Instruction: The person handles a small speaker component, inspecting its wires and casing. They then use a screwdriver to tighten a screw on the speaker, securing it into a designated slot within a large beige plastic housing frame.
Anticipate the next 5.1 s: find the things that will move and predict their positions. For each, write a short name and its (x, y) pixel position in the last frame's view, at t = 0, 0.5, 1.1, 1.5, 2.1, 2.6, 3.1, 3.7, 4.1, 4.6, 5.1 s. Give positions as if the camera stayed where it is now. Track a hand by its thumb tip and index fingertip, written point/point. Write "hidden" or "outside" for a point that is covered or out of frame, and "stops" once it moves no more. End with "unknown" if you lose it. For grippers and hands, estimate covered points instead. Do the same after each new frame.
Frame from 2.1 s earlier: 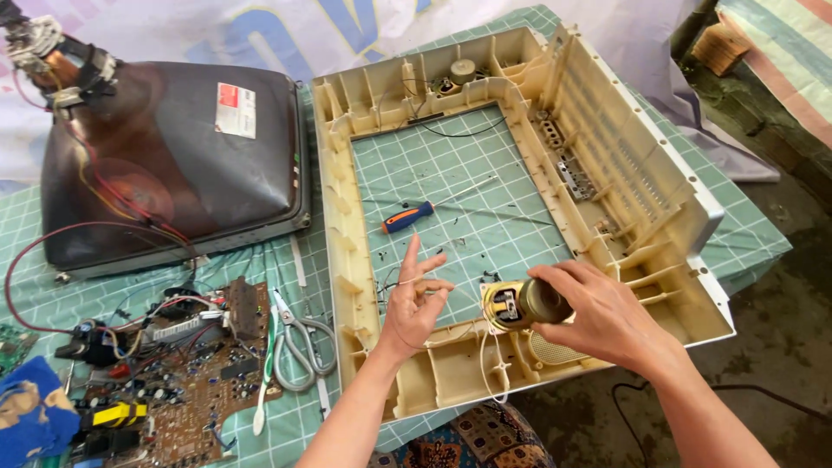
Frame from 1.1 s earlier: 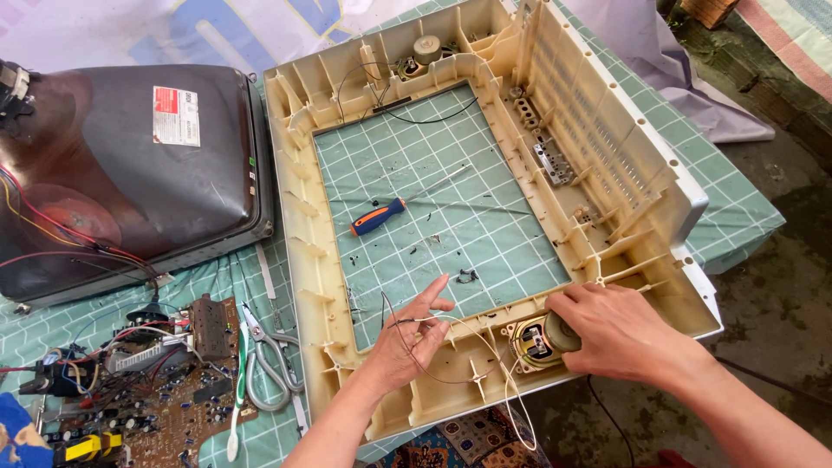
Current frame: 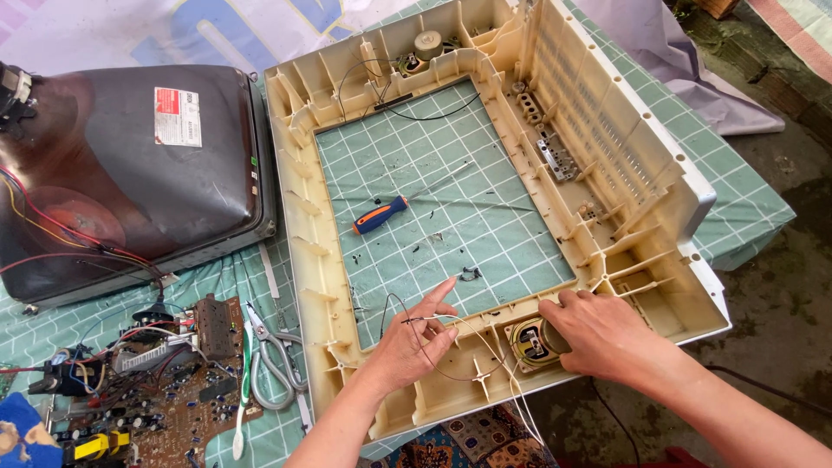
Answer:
left hand: (452, 334)/(458, 320) (454, 335)/(460, 318) (454, 339)/(463, 294) (454, 342)/(463, 302) (462, 353)/(471, 307) (462, 358)/(470, 308) (468, 353)/(475, 308) (465, 352)/(471, 314) (457, 325)/(443, 340) (416, 317)/(410, 324) (414, 299)/(403, 301)
right hand: (575, 347)/(554, 317) (571, 353)/(557, 319) (556, 340)/(554, 304) (624, 309)/(614, 285) (648, 310)/(640, 296) (601, 320)/(588, 304) (563, 359)/(559, 307) (562, 336)/(558, 307) (489, 288)/(488, 280) (453, 226)/(450, 226) (412, 212)/(400, 204)

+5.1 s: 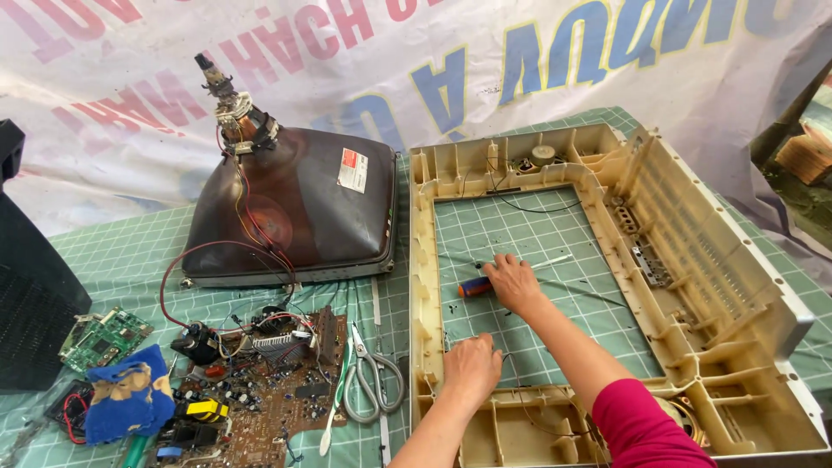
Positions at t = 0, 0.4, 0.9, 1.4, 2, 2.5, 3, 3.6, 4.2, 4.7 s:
blue and orange screwdriver: (504, 278) (533, 242) (674, 272) (685, 276) (681, 278) (680, 278) (689, 279) (662, 287) (659, 290) (606, 295)
small dark screw: hidden hidden hidden hidden hidden hidden (531, 291) (528, 297) (528, 299) (491, 280)
left hand: (497, 351)/(486, 351) (502, 356)/(492, 357) (534, 335)/(532, 325) (551, 344)/(551, 349) (544, 348)/(542, 343) (559, 353)/(564, 351) (528, 294)/(529, 288) (523, 293)/(524, 289) (521, 293)/(524, 291) (487, 276)/(485, 268)
right hand: (501, 279)/(491, 270) (526, 250)/(523, 225) (670, 256)/(677, 254) (681, 260)/(688, 257) (687, 263)/(691, 259) (692, 263)/(695, 259) (706, 266)/(712, 268) (676, 284)/(680, 277) (672, 293)/(677, 281) (628, 327)/(614, 291)

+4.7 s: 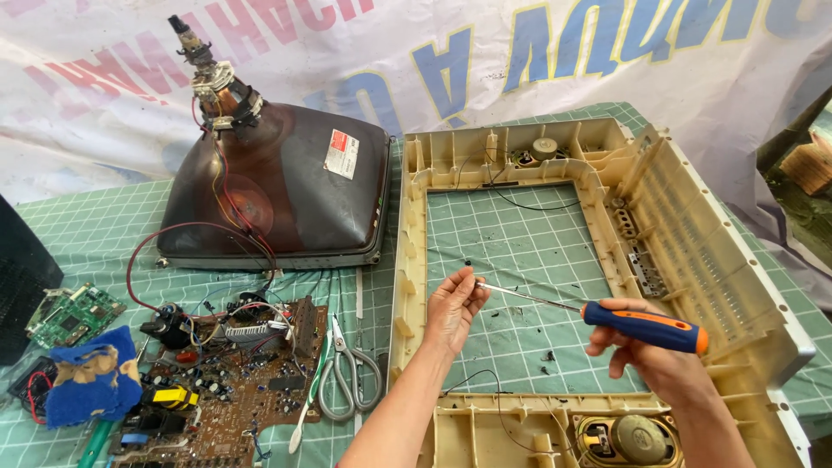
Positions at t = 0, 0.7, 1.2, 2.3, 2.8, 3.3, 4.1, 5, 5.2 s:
blue and orange screwdriver: (594, 313) (555, 310) (556, 313) (624, 298) (631, 296) (624, 298) (631, 302) (703, 332) (724, 363)
small dark screw: (477, 283) (450, 270) (454, 272) (496, 296) (500, 294) (496, 295) (501, 294) (543, 330) (567, 372)
left hand: (473, 280)/(471, 271) (442, 265)/(444, 258) (446, 268)/(446, 261) (485, 285)/(496, 289) (493, 296)/(499, 290) (488, 292)/(496, 290) (490, 291)/(502, 289) (480, 284)/(500, 294) (484, 289)/(505, 299)
right hand: (615, 345)/(604, 306) (588, 349)/(581, 314) (584, 331)/(583, 321) (662, 291)/(665, 282) (670, 288)/(674, 283) (655, 297)/(664, 285) (672, 286)/(672, 296) (767, 312)/(765, 321) (784, 339)/(787, 342)

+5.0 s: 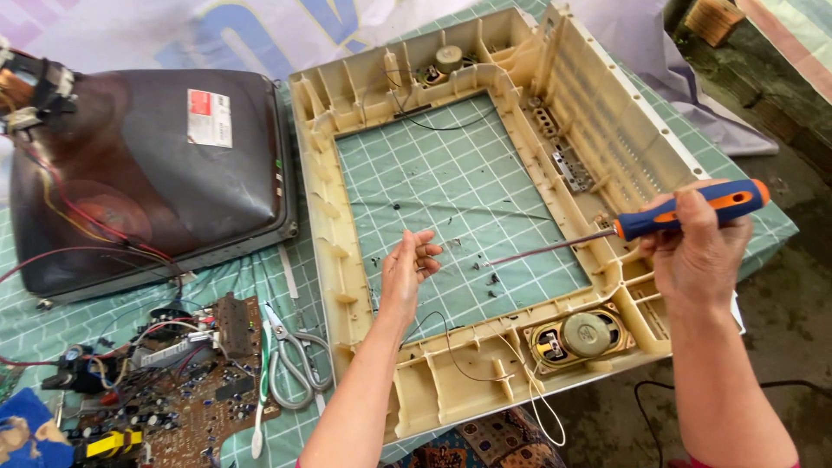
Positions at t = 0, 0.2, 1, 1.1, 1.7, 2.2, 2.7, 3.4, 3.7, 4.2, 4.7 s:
blue and orange screwdriver: (629, 226) (651, 253) (634, 286) (630, 286) (612, 293) (582, 291) (589, 288) (576, 291) (567, 297) (574, 300) (566, 297)
small dark screw: (478, 265) (508, 302) (530, 326) (530, 326) (532, 328) hidden hidden hidden hidden hidden hidden
left hand: (407, 233)/(433, 235) (413, 236)/(439, 239) (418, 237)/(441, 242) (418, 237)/(441, 242) (419, 238)/(442, 243) (424, 238)/(444, 243) (445, 243)/(455, 245) (592, 313)/(576, 289) (583, 327)/(566, 289) (583, 331)/(573, 297) (574, 315)/(568, 283)
right hand: (685, 191)/(684, 200) (703, 215)/(706, 216) (643, 263)/(661, 258) (638, 265)/(655, 259) (609, 283)/(629, 264) (572, 303)/(593, 249) (559, 301)/(601, 238) (589, 285)/(595, 247) (569, 297)/(600, 258) (567, 300)/(600, 260) (583, 316)/(566, 251)

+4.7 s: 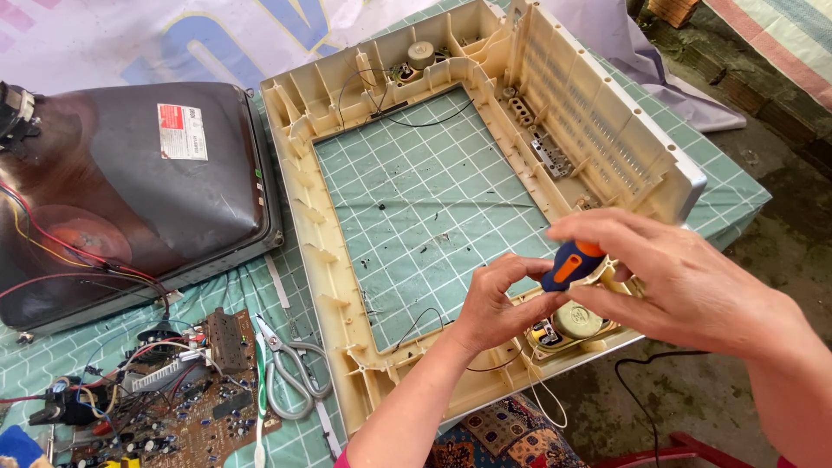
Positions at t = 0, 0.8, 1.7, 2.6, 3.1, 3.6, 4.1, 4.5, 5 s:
right hand: (572, 296)/(550, 233) (578, 292)/(551, 234) (553, 281)/(562, 232) (573, 291)/(553, 230) (568, 288)/(546, 238) (553, 279)/(580, 235) (560, 290)/(549, 229) (568, 287)/(551, 223) (566, 287)/(545, 238)

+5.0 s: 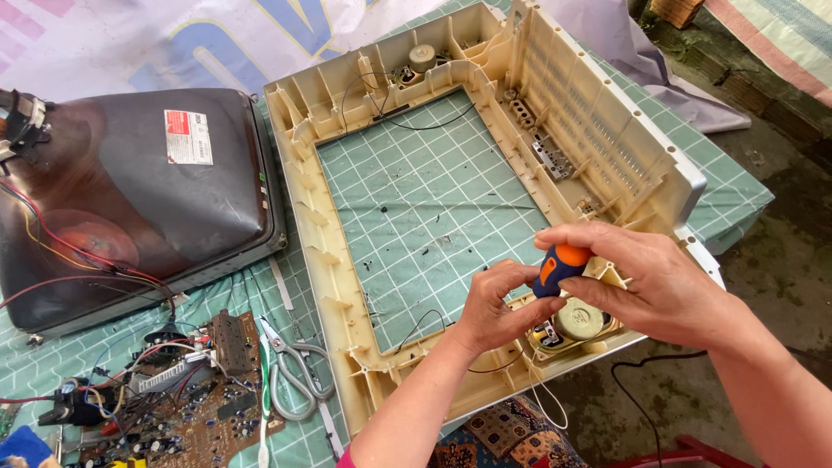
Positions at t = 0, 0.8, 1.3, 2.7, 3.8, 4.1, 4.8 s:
blue and orange screwdriver: (547, 283) (563, 283) (564, 287) (588, 213) (589, 205) (591, 205) (561, 207)
left hand: (560, 304)/(552, 280) (568, 307)/(556, 293) (567, 309)/(555, 300) (467, 294)/(482, 283) (464, 232)/(469, 241) (464, 232)/(470, 239) (446, 226)/(454, 236)
right hand: (565, 287)/(544, 239) (532, 283)/(558, 277) (535, 265)/(558, 272) (651, 149)/(658, 160) (678, 145)/(670, 164) (682, 144)/(671, 166) (627, 172)/(622, 168)

